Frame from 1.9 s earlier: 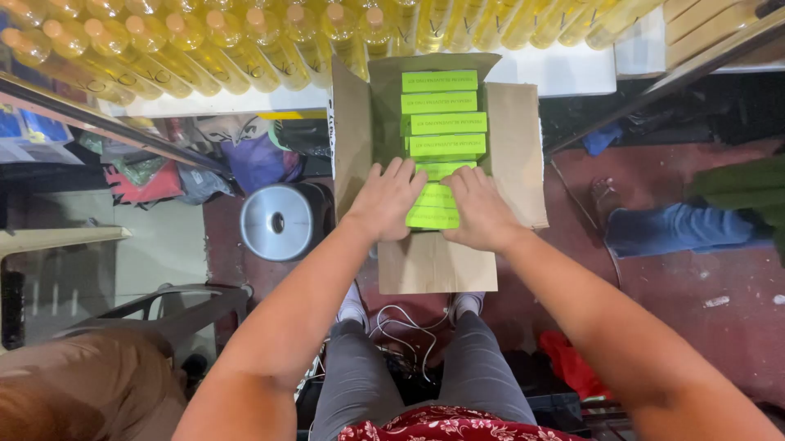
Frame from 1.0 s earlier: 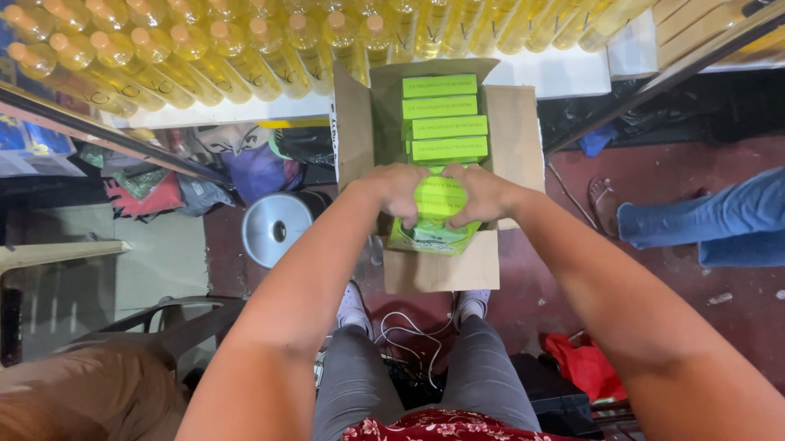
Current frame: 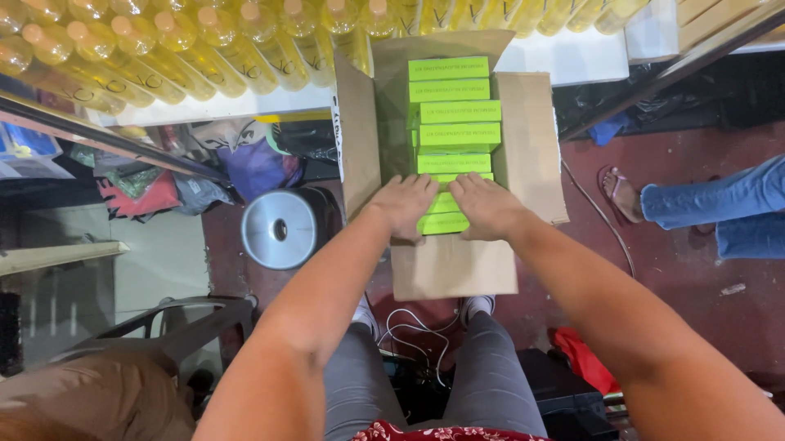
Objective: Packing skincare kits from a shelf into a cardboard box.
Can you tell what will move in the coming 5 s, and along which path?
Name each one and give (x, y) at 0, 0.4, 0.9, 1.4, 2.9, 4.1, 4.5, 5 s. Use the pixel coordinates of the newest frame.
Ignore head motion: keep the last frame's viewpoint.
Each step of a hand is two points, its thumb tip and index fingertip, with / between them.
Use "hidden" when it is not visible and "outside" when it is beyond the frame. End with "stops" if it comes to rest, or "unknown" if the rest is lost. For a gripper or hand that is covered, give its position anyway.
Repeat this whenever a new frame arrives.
left hand: (417, 246)/(432, 190) (414, 228)/(419, 188) (435, 257)/(422, 202) (434, 197)/(436, 147) (401, 105)/(375, 18) unknown
right hand: (466, 238)/(455, 187) (471, 235)/(455, 192) (478, 219)/(467, 199) (451, 201)/(455, 155) (409, 120)/(447, 8) unknown

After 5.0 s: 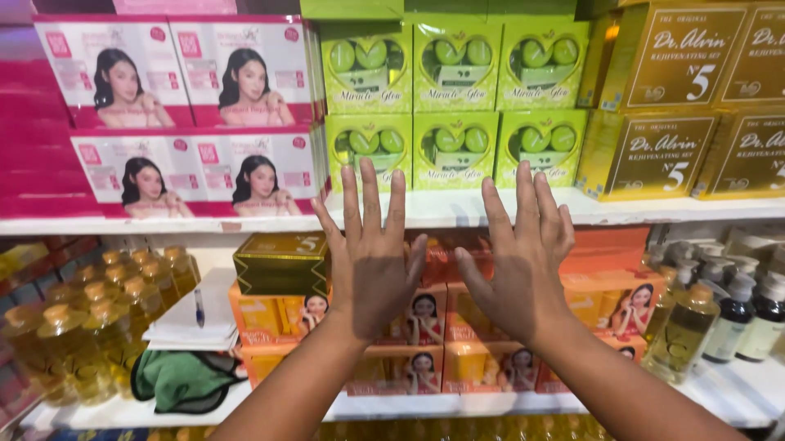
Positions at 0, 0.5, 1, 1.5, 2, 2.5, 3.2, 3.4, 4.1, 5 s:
green Miracle Glow kit box: (352, 9) (352, 9) (352, 9) (352, 9) (352, 9) (354, 13) outside (382, 32) (427, 153) (426, 152)
left hand: (425, 239)/(395, 173) (394, 143)/(376, 66) (383, 86)/(371, 10) (379, 71)/outside (360, 44)/outside (355, 37)/outside (374, 45)/(378, 12) (392, 92)/(400, 61) (410, 150)/(397, 100) (407, 132)/(392, 85)
right hand: (461, 256)/(489, 182) (438, 142)/(462, 68) (440, 100)/(463, 25) (432, 90)/(451, 2) (436, 96)/(451, 8) (452, 114)/(458, 41) (457, 94)/(475, 48) (477, 62)/(468, 66) (458, 141)/(465, 123) (421, 160)/(447, 100)

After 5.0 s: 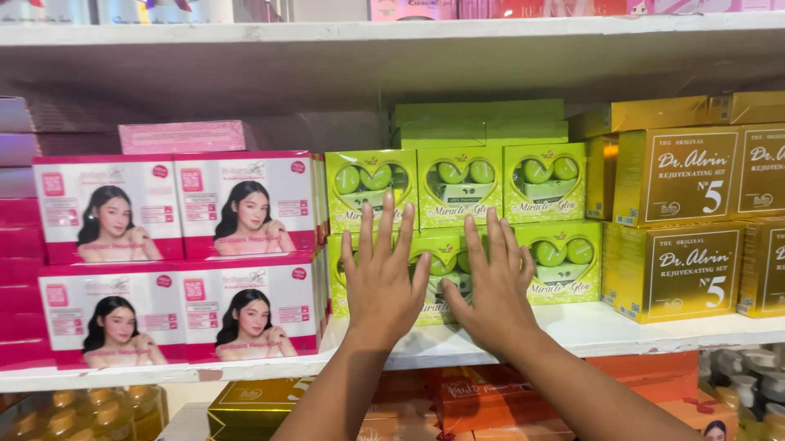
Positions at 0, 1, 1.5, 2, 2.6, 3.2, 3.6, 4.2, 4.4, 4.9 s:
left hand: (427, 255)/(408, 205) (444, 202)/(409, 156) (448, 172)/(401, 134) (449, 172)/(406, 136) (444, 173)/(410, 130) (433, 180)/(422, 135) (433, 185)/(419, 135) (435, 185)/(394, 137) (440, 185)/(394, 135) (420, 170)/(385, 126)
right hand: (444, 284)/(470, 218) (464, 167)/(489, 131) (471, 156)/(491, 131) (474, 154)/(492, 130) (480, 139)/(486, 122) (469, 152)/(493, 125) (461, 155)/(492, 130) (467, 149)/(487, 125) (468, 149)/(487, 126) (473, 145)/(491, 121)

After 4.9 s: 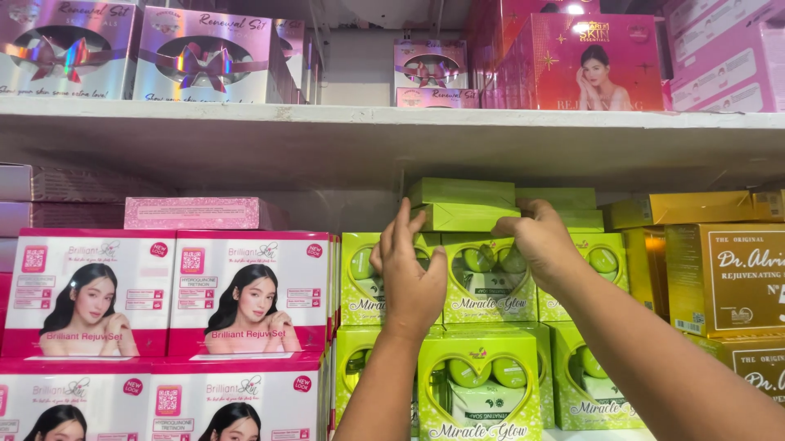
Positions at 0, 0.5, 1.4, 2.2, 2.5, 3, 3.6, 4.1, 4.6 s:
green Miracle Glow kit box: (478, 390) (478, 390) (478, 390) (478, 390) (478, 390) (478, 390) hidden hidden (499, 332)
pair of green Miracle Glow kit boxes: (466, 205) (470, 209) (476, 221) (498, 252) (498, 276) (490, 339) (495, 378) (508, 405) (508, 404)
left hand: (441, 252)/(403, 201) (445, 252)/(411, 203) (434, 251)/(417, 216) (457, 266)/(433, 221) (455, 298)/(425, 240) (446, 363)/(417, 295) (456, 385)/(417, 319) (463, 376)/(415, 332) (475, 388)/(415, 338)
right hand: (499, 226)/(516, 201) (503, 198)/(524, 181) (516, 244)/(526, 213) (532, 289)/(547, 242) (533, 314)/(557, 260) (528, 373)/(556, 306) (536, 397)/(547, 323) (538, 381)/(546, 328) (532, 364)/(521, 340)

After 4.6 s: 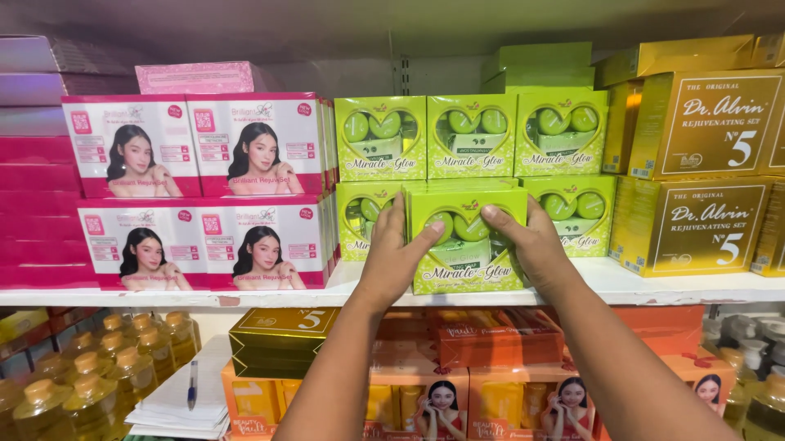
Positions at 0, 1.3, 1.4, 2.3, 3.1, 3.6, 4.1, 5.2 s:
green Miracle Glow kit box: (464, 184) (563, 410) outside outside outside outside outside outside
pair of green Miracle Glow kit boxes: (466, 240) outside outside outside outside outside outside outside
left hand: (440, 228)/(397, 195) outside/(427, 366) outside/(439, 398) outside outside outside outside outside
right hand: (489, 208)/(488, 193) outside/(615, 329) outside/(626, 364) outside outside outside outside outside

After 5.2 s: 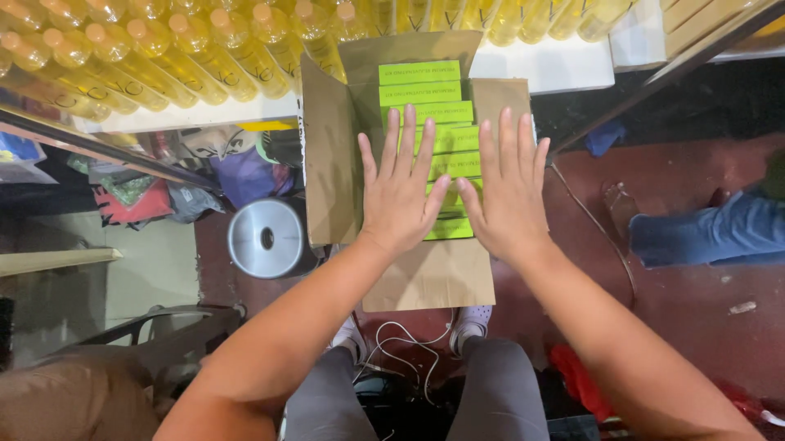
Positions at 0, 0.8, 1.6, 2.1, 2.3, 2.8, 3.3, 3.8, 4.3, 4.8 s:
left hand: (446, 178)/(428, 120) (440, 215)/(425, 162) (352, 110)/(315, 5) outside outside unknown
right hand: (460, 183)/(490, 121) (449, 221)/(470, 152) (369, 136)/(394, 9) outside outside unknown

